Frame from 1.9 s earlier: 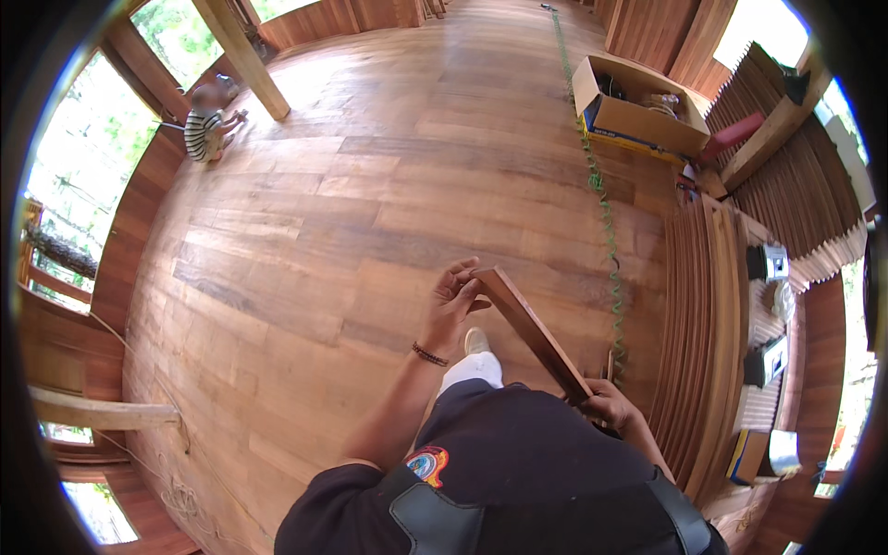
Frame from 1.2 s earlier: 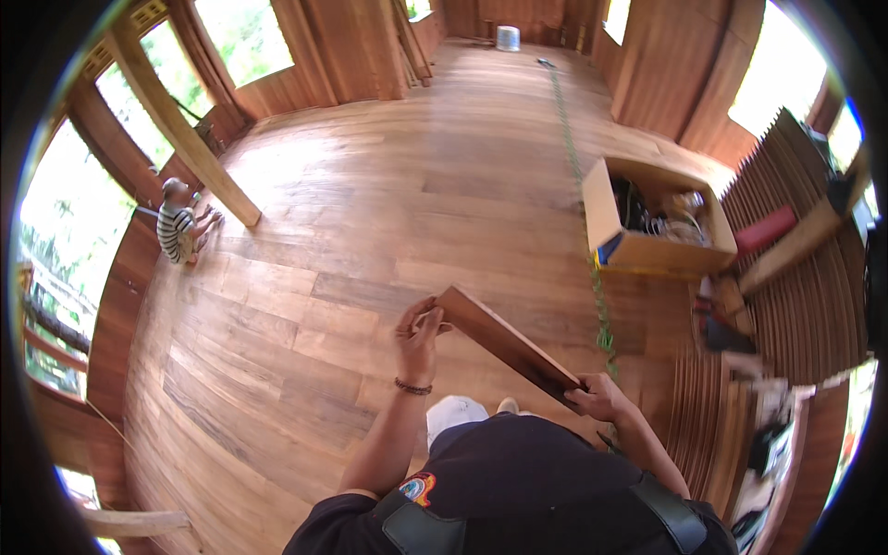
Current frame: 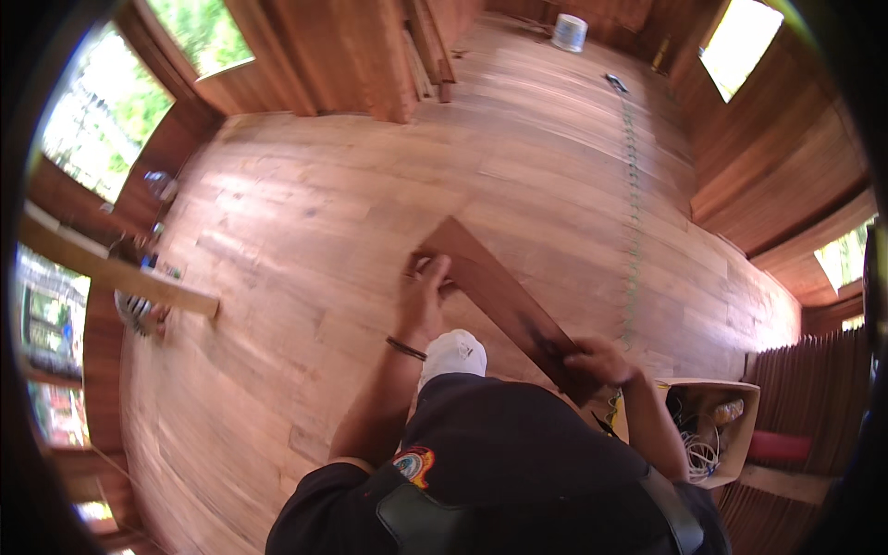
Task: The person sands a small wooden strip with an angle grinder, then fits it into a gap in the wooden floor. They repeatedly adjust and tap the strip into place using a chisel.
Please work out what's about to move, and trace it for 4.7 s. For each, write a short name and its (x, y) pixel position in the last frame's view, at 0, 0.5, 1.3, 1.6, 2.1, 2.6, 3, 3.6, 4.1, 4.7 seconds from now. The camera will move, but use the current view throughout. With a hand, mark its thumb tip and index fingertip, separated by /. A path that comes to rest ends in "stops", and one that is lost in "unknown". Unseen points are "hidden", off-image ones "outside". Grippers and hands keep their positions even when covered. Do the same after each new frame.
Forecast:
short reddish-brown wooden plank with a dark knot: (509, 305) (526, 80) outside outside outside outside outside outside stops
left hand: (437, 258)/(435, 250) (453, 91)/(448, 88) (489, 15)/(488, 15) (498, 1)/(497, 1) outside outside outside (528, 4)/(527, 5) (535, 5)/(535, 6) (537, 4)/(538, 4)
right hand: (566, 361)/(552, 351) (576, 71)/(570, 72) outside outside outside outside outside outside stops

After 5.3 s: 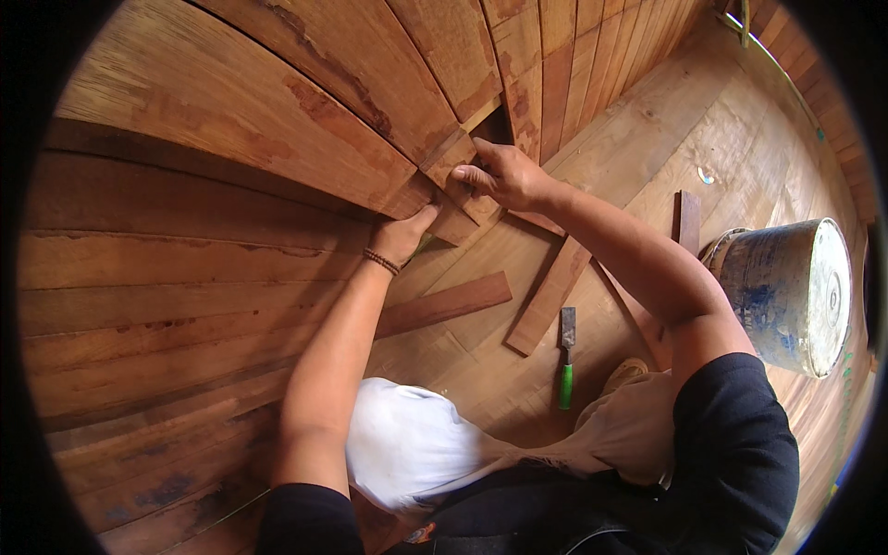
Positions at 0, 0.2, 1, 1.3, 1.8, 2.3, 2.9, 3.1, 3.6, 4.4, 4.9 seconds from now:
short reddish-brown wooden plank with a dark knot: (463, 178) (462, 175) (455, 175) (462, 176) (512, 204) (472, 204) (465, 179) (463, 175) (458, 170) (457, 162) (483, 146)
left hand: (435, 206)/(432, 198) (436, 205)/(433, 195) (435, 184)/(421, 175) (444, 209)/(428, 202) (467, 275)/(453, 261) (441, 219)/(421, 213) (410, 235)/(388, 228) (426, 213)/(409, 210) (433, 180)/(422, 174) (428, 175)/(414, 173) (427, 176)/(413, 173)
right hand: (452, 173)/(478, 172) (450, 173)/(477, 172) (450, 177)/(471, 168) (458, 170)/(472, 169) (551, 140)/(550, 165) (491, 227)/(494, 207) (482, 194)/(489, 179) (476, 189)/(484, 178) (442, 193)/(476, 159) (455, 193)/(480, 150) (472, 170)/(509, 144)

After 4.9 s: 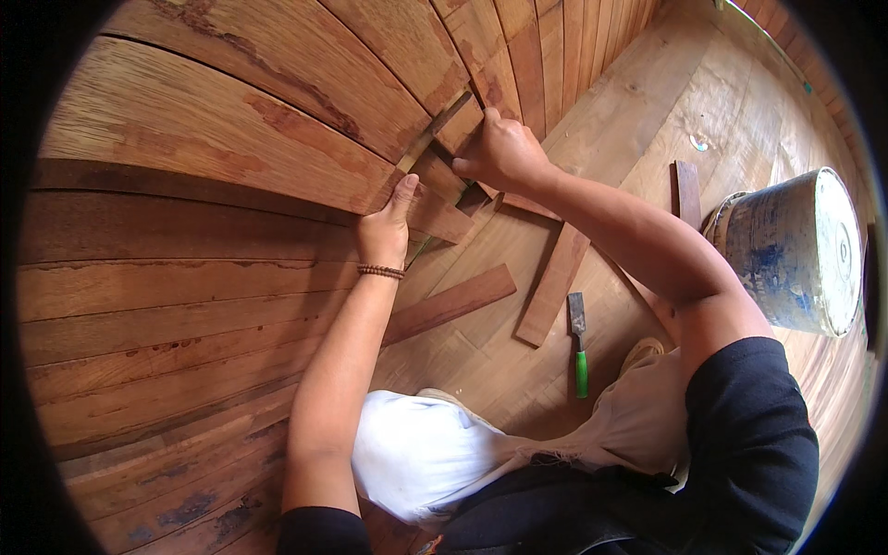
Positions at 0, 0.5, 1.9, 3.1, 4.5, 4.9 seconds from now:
right hand: (457, 164)/(491, 134) (461, 153)/(494, 145) (445, 136)/(474, 84) (452, 141)/(477, 91) (454, 146)/(474, 98) (447, 140)/(480, 93)

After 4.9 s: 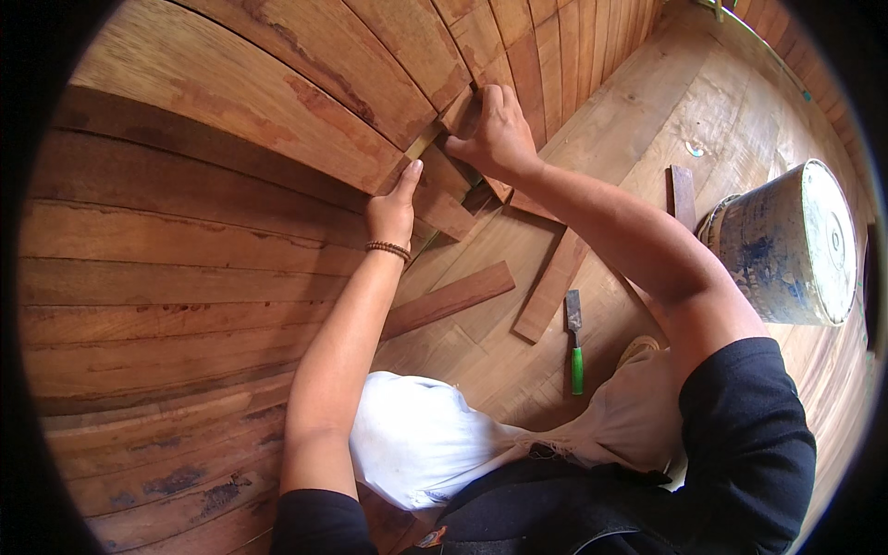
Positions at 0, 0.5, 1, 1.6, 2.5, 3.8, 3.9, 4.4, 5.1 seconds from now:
short reddish-brown wooden plank with a dark knot: (468, 128) (471, 131) (468, 129) (479, 135) (438, 202) (452, 173) (451, 170) (444, 167) (440, 163)
left hand: (417, 161)/(414, 163) (421, 164)/(412, 165) (419, 164)/(407, 161) (419, 163)/(412, 163) (415, 175)/(412, 185) (407, 178)/(412, 177) (396, 171)/(403, 175) (381, 167)/(390, 196) (406, 168)/(398, 167)
right hand: (452, 137)/(482, 96) (455, 140)/(480, 96) (449, 138)/(480, 100) (464, 132)/(485, 110) (450, 233)/(439, 175) (423, 181)/(462, 135) (428, 182)/(452, 132) stops

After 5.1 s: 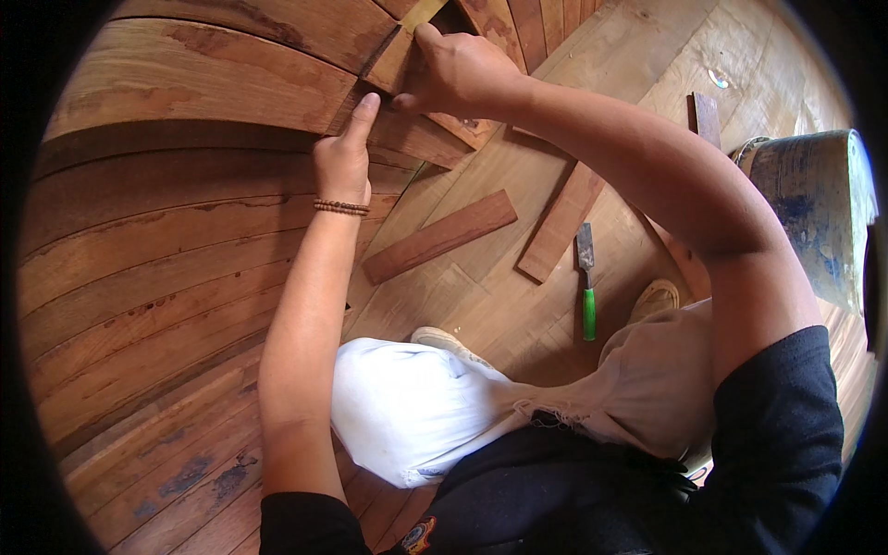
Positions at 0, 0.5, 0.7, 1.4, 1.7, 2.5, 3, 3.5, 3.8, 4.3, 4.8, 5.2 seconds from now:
short reddish-brown wooden plank with a dark knot: (413, 83) (414, 83) (416, 83) (418, 84) (423, 85) (444, 116) (434, 87) (427, 75) (426, 75) (422, 81) stops
left hand: (369, 94)/(364, 94) (374, 74)/(365, 83) (377, 74)/(362, 85) (380, 75)/(368, 88) (380, 83)/(372, 92) (387, 100)/(384, 100) (393, 90)/(383, 92) (392, 82)/(379, 85) (389, 86)/(380, 86) (385, 86)/(378, 86) (375, 77)/(372, 81) (392, 84)/(388, 98)
right hand: (400, 99)/(428, 54) (402, 98)/(430, 52) (403, 99)/(433, 53) (401, 106)/(438, 55) (409, 107)/(438, 57) (440, 107)/(443, 85) (432, 59)/(426, 44) (416, 99)/(441, 53) (410, 111)/(448, 60) stops

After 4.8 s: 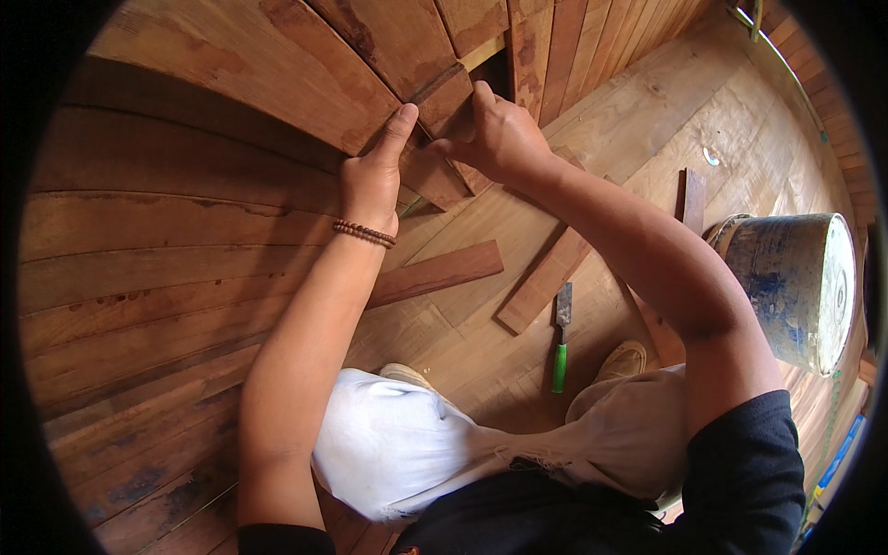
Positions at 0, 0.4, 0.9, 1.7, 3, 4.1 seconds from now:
short reddish-brown wooden plank with a dark knot: (452, 119) (451, 122) (449, 122) (449, 118) (452, 119) (485, 141)
left hand: (416, 108)/(403, 110) (428, 119)/(413, 130) (425, 120)/(411, 135) (429, 118)/(409, 128) (458, 514)/(420, 441) outside
right hand: (433, 154)/(478, 110) (436, 152)/(478, 111) (435, 147)/(473, 107) (437, 150)/(474, 108) (438, 147)/(473, 103) (464, 156)/(458, 135)

